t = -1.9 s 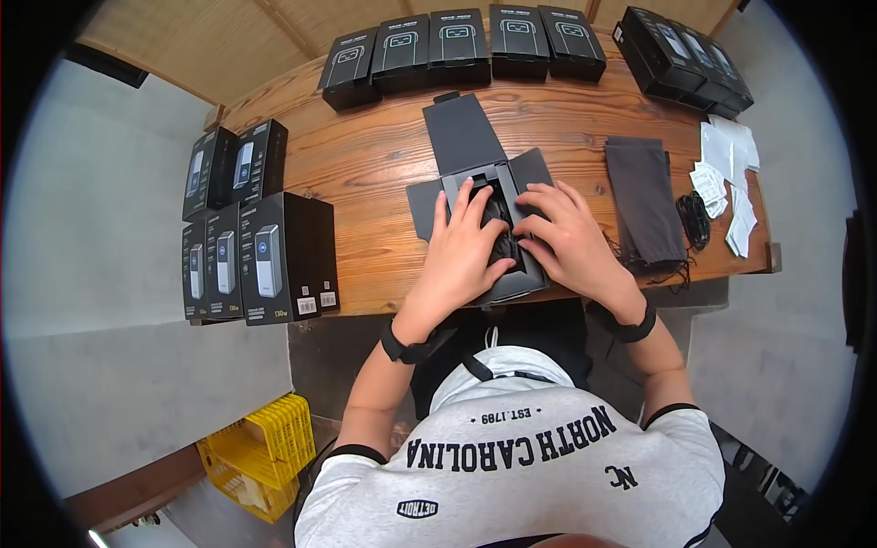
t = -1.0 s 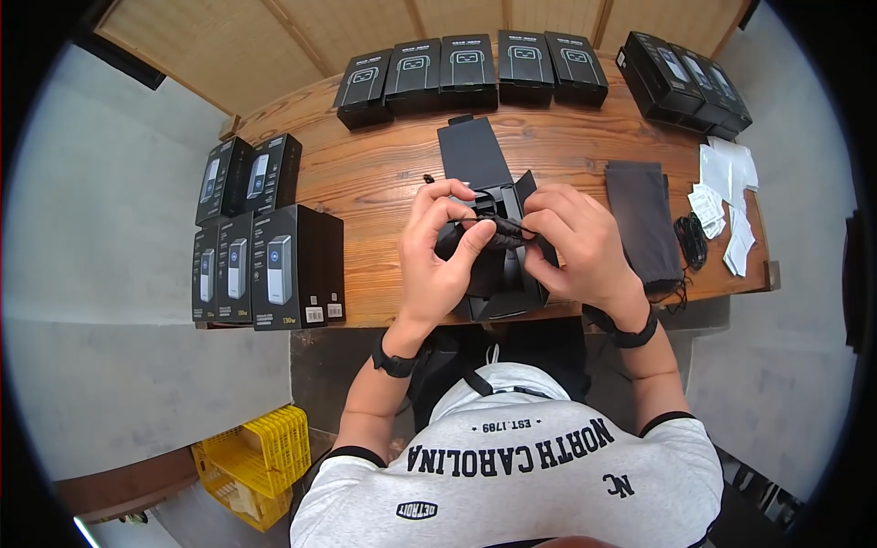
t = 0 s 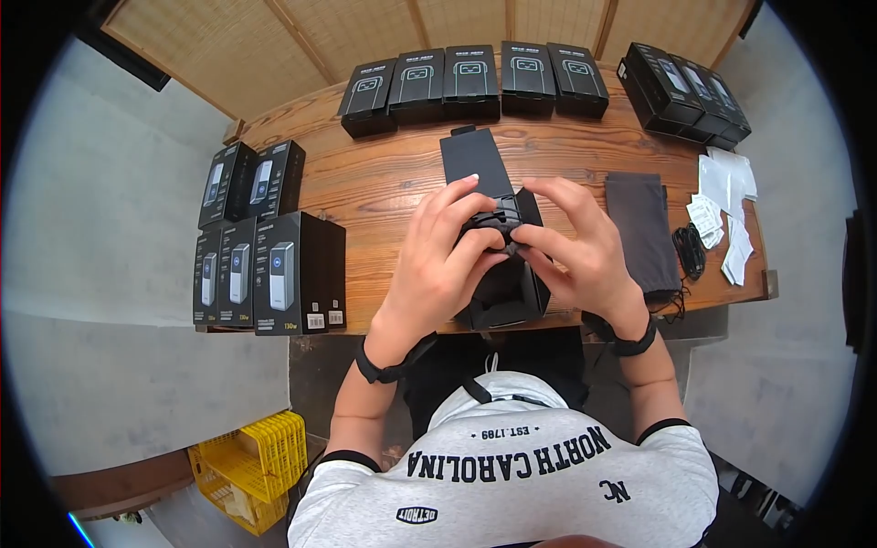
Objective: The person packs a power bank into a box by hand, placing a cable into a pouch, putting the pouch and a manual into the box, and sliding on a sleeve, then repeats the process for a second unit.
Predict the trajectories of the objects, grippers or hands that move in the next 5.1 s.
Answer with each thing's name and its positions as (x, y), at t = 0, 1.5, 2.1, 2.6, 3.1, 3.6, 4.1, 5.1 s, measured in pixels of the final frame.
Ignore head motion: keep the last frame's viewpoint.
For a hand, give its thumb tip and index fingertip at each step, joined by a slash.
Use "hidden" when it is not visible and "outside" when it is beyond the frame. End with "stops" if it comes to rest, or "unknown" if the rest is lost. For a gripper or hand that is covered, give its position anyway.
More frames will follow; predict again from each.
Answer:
gray drawstring pouch: (496, 244) (527, 230) (548, 228) (531, 232) (498, 211) (551, 249) (643, 232) (643, 232)
left hand: (496, 255)/(492, 239) (536, 246)/(528, 235) (614, 232)/(617, 234) (571, 220)/(579, 209) (489, 190)/(517, 164) (554, 206)/(579, 204) (413, 231)/(409, 204) (484, 343)/(444, 260)
right hand: (532, 249)/(526, 233) (608, 217)/(579, 211) (606, 255)/(580, 246) (608, 255)/(587, 242) (709, 244)/(714, 241) (673, 273)/(674, 215) (681, 225)/(688, 209) (553, 242)/(547, 218)

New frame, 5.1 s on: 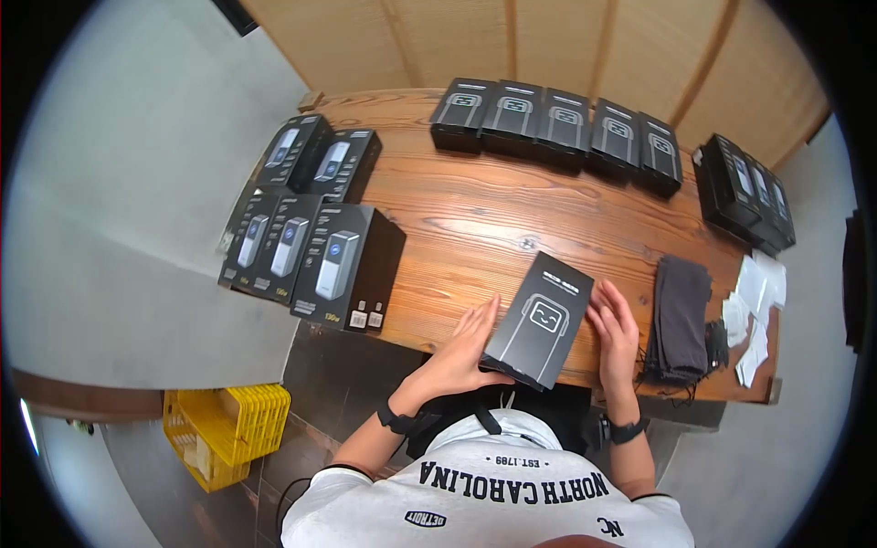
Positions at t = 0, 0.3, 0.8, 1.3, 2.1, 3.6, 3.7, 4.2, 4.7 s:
black inner box with robot drawing: (540, 322) (554, 303) (663, 158) (659, 144) stops
black printed power bank sleeve: (293, 151) (293, 151) (293, 151) (293, 151) (298, 149) (396, 110) (446, 161) (547, 313) (544, 321)
black inner box with robot drawing: (540, 322) (554, 303) (663, 158) (659, 144) stops
left hand: (512, 384)/(499, 297) (537, 369)/(521, 287) (509, 336)/(506, 285) (296, 303)/(292, 267) (278, 152)/(286, 174) (376, 162)/(372, 79) (398, 225)/(430, 123) (509, 349)/(491, 285) (497, 327)/(480, 319)
right hand: (602, 308)/(601, 283) (576, 332)/(586, 296) (687, 178)/(679, 166) (673, 147)/(685, 138) (364, 169)/(377, 184) (514, 255)/(509, 221) (539, 270)/(536, 228) (594, 332)/(601, 299) (568, 353)/(605, 314)

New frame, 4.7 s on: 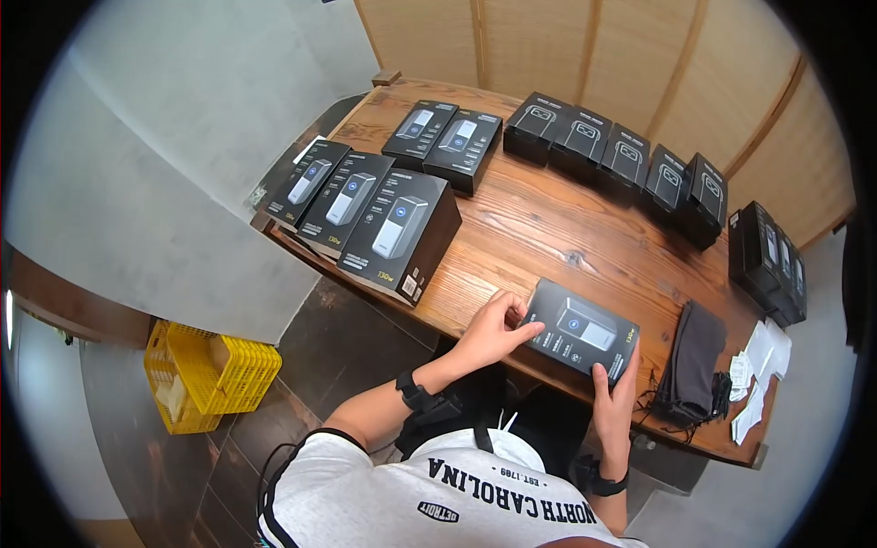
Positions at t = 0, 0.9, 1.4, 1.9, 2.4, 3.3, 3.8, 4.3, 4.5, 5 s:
black inner box with robot drawing: (704, 199) (704, 199) (704, 199) (704, 199) (704, 199) (582, 331) (564, 329) stops
black printed power bank sleeve: (581, 330) (517, 331) (498, 295) (383, 182) (309, 172) (324, 173) stops
left hand: (537, 325)/(522, 314) (468, 316)/(482, 324) (446, 314)/(461, 305) (336, 254)/(341, 232) (273, 205)/(277, 198) (555, 348)/(567, 341) (587, 327)/(583, 258) (566, 329)/(566, 259) (538, 319)/(550, 278) (548, 331)/(569, 326)
right hand: (598, 364)/(636, 336) (623, 406)/(647, 333) (633, 381)/(669, 325) (621, 369)/(656, 324) (608, 361)/(646, 321) (634, 381)/(660, 330) (584, 359)/(619, 320) (631, 353)/(639, 329) (626, 350)/(640, 332) (585, 335)/(604, 312)

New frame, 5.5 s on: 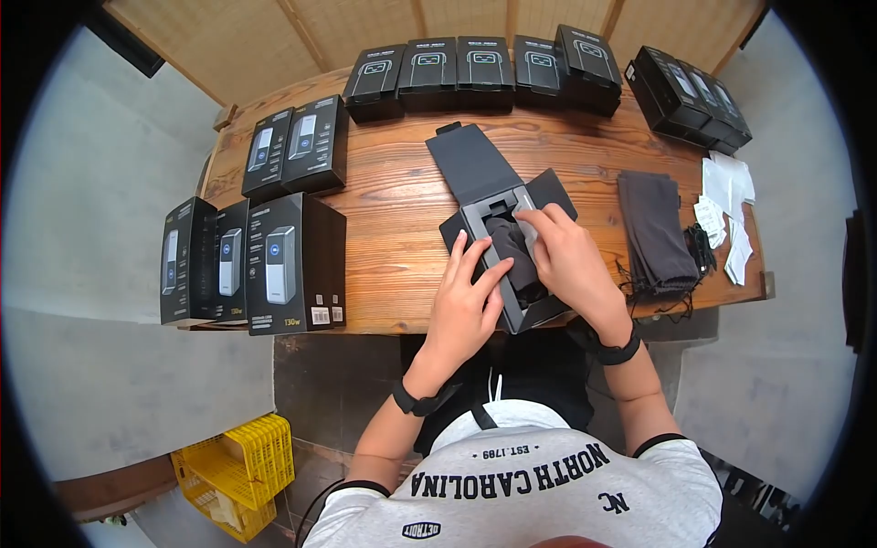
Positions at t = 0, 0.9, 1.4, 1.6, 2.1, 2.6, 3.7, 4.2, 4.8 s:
black inner box with robot drawing: (513, 256) (513, 257) (515, 258) (516, 258) (514, 259) (503, 263) (505, 201) stops
white folded manual: (528, 226) (721, 224) (744, 227) (743, 257) stops
gray drawstring pouch: (513, 255) (513, 255) (513, 255) (513, 255) (513, 255) (502, 256) (547, 233) (549, 263) (570, 269)
left hand: (492, 287)/(510, 261) (472, 285)/(493, 265) unknown
right hand: (540, 238)/(525, 203) (719, 200)/(726, 215) (745, 203)/(742, 223) (751, 233)/(751, 251) (654, 209)/(655, 201) (516, 237)/(517, 229) (621, 185)/(633, 173) (623, 220)/(612, 217) (644, 266)/(629, 242)

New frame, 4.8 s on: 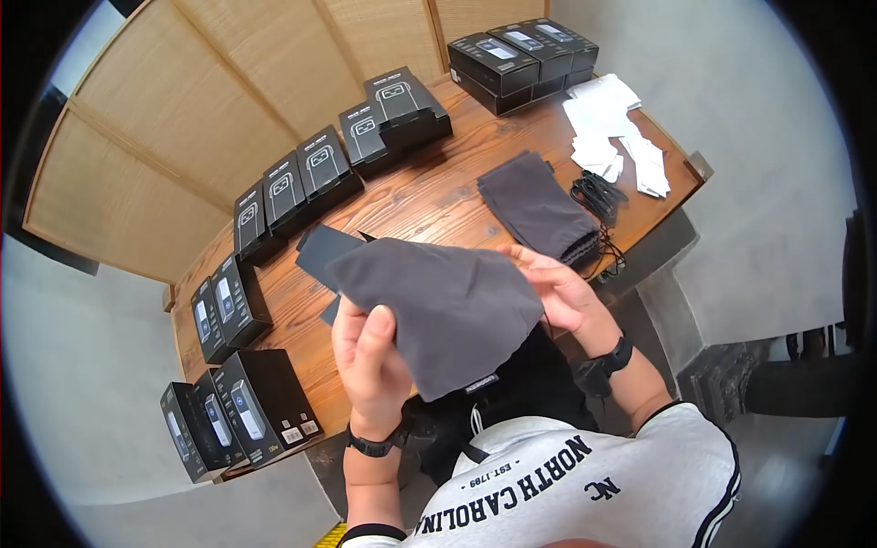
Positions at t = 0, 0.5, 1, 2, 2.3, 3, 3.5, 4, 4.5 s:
black inner box with robot drawing: (349, 267) (349, 267) (349, 267) (392, 301) (390, 307) (388, 340) (384, 327) (324, 168) (317, 144)
gray drawstring pouch: (445, 312) (389, 324) (466, 331) (526, 206) stops
coiled black cable: hidden (611, 173) (597, 188) hidden hidden hidden hidden hidden hidden
left hand: (382, 316)/(383, 262) (341, 339)/(363, 287) (415, 311)/(436, 282) (395, 328)/(346, 305) (442, 351)/(397, 304) (427, 395)/(389, 355) (400, 370)/(352, 337) (362, 347)/(319, 327) (366, 353)/(341, 335)
right hand: (519, 265)/(498, 250) (616, 171)/(610, 147) (553, 275)/(518, 227) (433, 272)/(415, 237) (420, 315)/(405, 275) (412, 298)/(386, 301) (420, 357)/(410, 299) (344, 168)/(348, 152) (323, 151)/(320, 122)

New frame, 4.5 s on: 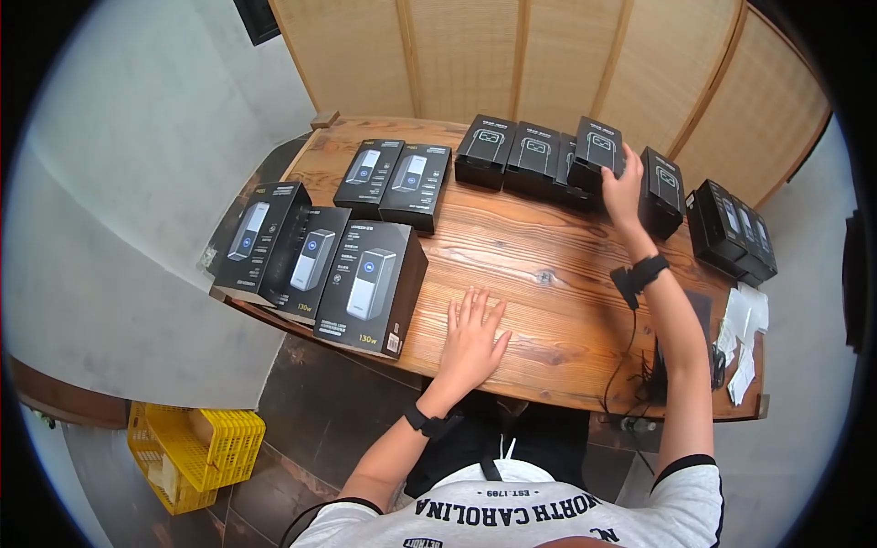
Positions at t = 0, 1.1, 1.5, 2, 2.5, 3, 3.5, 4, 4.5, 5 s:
black printed power bank sleeve: (415, 184) (415, 184) (425, 179) (445, 201) (554, 327) (569, 350) (554, 349) (400, 251) (314, 261) (328, 255)
black inner box with robot drawing: hidden hidden hidden hidden hidden hidden (614, 375) (669, 339) (594, 327) (591, 324)
left hand: (507, 332)/(500, 301) (508, 334)/(504, 303) (507, 334)/(503, 306) (506, 333)/(504, 303) (506, 322)/(495, 301) (520, 330)/(508, 333) (517, 340)/(519, 344) (320, 311)/(335, 293) (290, 304)/(295, 288) (297, 368)/(291, 350)
right hand: (602, 166)/(618, 146) (424, 203)/(433, 168) (398, 199)/(430, 157) (454, 241)/(467, 190) (582, 372)/(587, 299) (607, 377)/(629, 328) (598, 408)/(617, 336) (677, 405)/(713, 330) (599, 379)/(634, 331) (595, 375)/(631, 333)

